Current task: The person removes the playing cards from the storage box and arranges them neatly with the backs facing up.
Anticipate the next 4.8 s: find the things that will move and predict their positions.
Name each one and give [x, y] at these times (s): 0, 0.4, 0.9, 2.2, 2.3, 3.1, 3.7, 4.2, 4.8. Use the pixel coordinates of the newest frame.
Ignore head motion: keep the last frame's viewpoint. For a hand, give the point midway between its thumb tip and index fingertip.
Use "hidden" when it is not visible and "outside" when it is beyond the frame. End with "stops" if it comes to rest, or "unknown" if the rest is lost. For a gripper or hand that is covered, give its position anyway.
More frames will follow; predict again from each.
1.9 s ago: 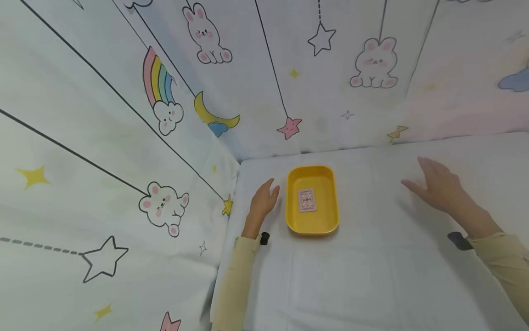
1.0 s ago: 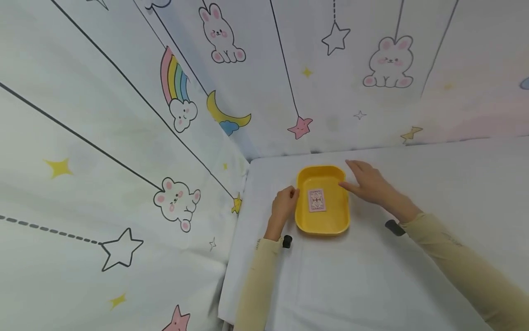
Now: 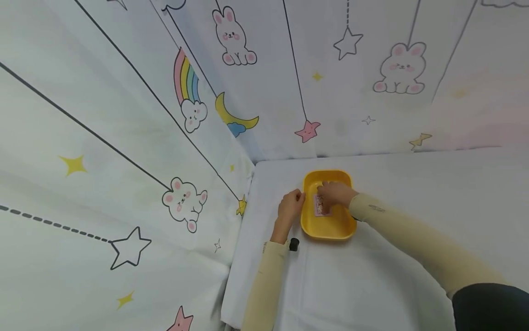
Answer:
pink-backed playing card: [321, 205] [320, 204] [319, 203] [350, 190] [358, 191] [374, 205] stops
right hand: [323, 202] [324, 202] [322, 197] [356, 182] [364, 183] [380, 199] [378, 202] stops

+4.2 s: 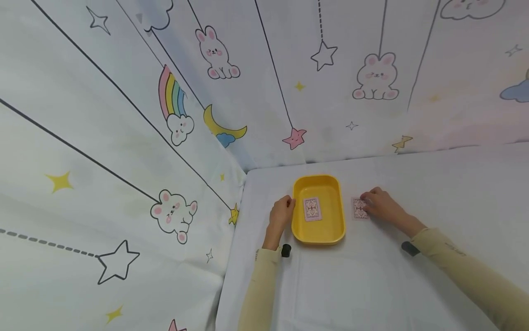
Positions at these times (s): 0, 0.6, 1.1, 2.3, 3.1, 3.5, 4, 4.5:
right hand: [365, 205] [364, 204] [364, 191] [310, 187] [311, 206] [311, 206] [309, 202] [310, 198]

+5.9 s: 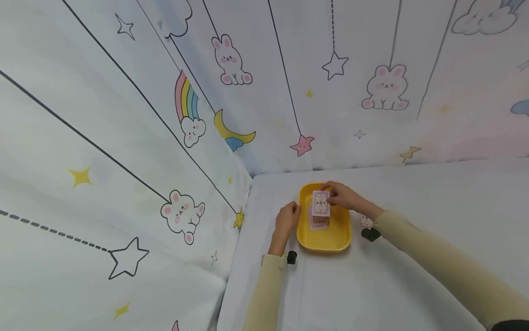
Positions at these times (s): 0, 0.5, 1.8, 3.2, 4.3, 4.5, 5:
pink-backed playing card: [321, 203] [341, 202] [390, 218] [389, 220] stops
right hand: [326, 196] [347, 194] [392, 209] [391, 213] [355, 198] [344, 197] [324, 196]

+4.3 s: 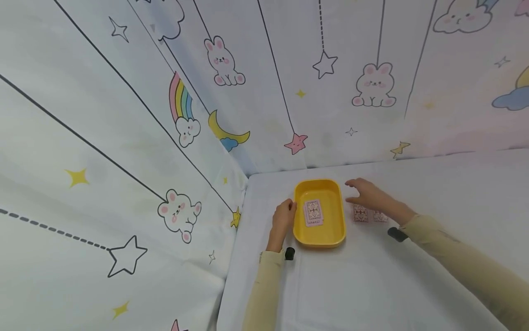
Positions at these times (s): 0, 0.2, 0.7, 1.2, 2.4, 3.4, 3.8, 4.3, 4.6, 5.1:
pink-backed playing card: [313, 211] [313, 211] [313, 211] [313, 211] [310, 210] [311, 202] [316, 201] [327, 198] [336, 198] [354, 200]
right hand: [348, 193] [337, 192] [318, 192] [310, 200] [310, 202] [315, 194] [321, 193] [332, 191] [342, 191] [358, 194]

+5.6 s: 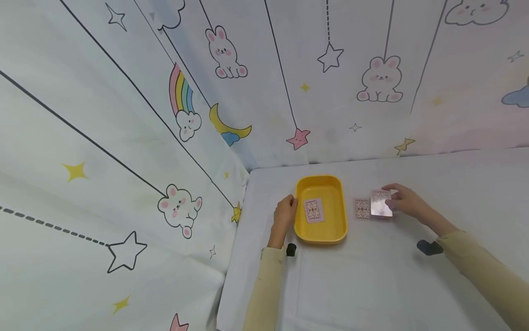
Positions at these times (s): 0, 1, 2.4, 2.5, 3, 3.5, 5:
pink-backed playing card: [381, 203] [404, 209] stops
right hand: [386, 196] [409, 202] [402, 195] [397, 192] [368, 190] [338, 191] [314, 206]

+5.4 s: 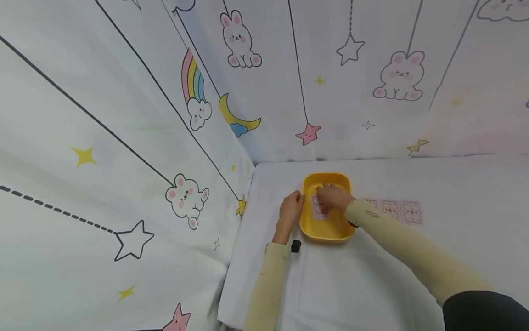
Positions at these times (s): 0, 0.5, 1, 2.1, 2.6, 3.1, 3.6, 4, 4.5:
pink-backed playing card: [320, 208] [320, 205] [320, 204] [351, 203] [372, 202] [390, 200] [407, 204] [418, 206] [436, 212]
right hand: [322, 202] [323, 195] [324, 195] [358, 195] [378, 192] [397, 192] [415, 195] [427, 198] [446, 202]

